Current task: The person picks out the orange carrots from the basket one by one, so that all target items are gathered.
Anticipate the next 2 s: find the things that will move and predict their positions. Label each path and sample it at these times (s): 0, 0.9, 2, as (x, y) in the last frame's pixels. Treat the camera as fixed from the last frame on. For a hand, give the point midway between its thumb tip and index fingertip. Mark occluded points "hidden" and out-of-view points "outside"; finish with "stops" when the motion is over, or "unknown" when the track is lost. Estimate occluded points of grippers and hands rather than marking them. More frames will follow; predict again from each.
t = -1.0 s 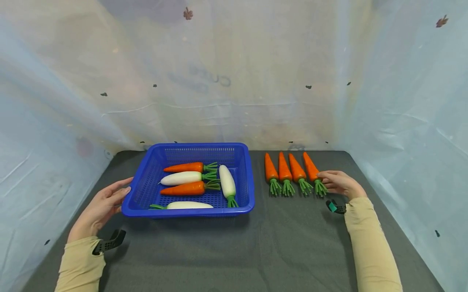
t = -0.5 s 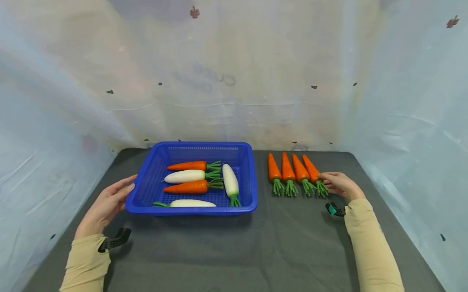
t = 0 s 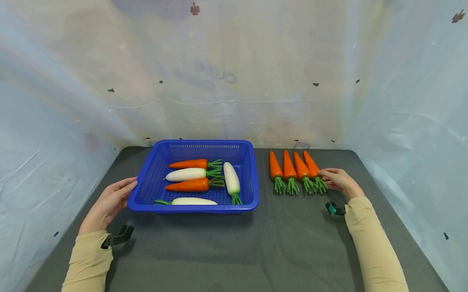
right hand: (318, 172) (326, 157) (242, 137)

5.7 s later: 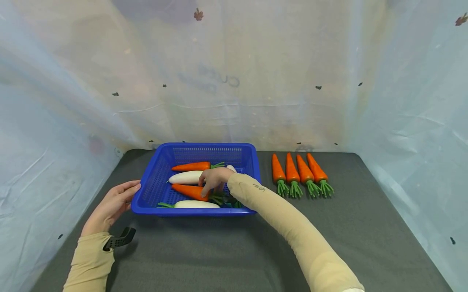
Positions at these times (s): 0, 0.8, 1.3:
orange carrot with green top: (192, 192) (200, 177) (221, 150)
right hand: (196, 192) (203, 179) (226, 155)

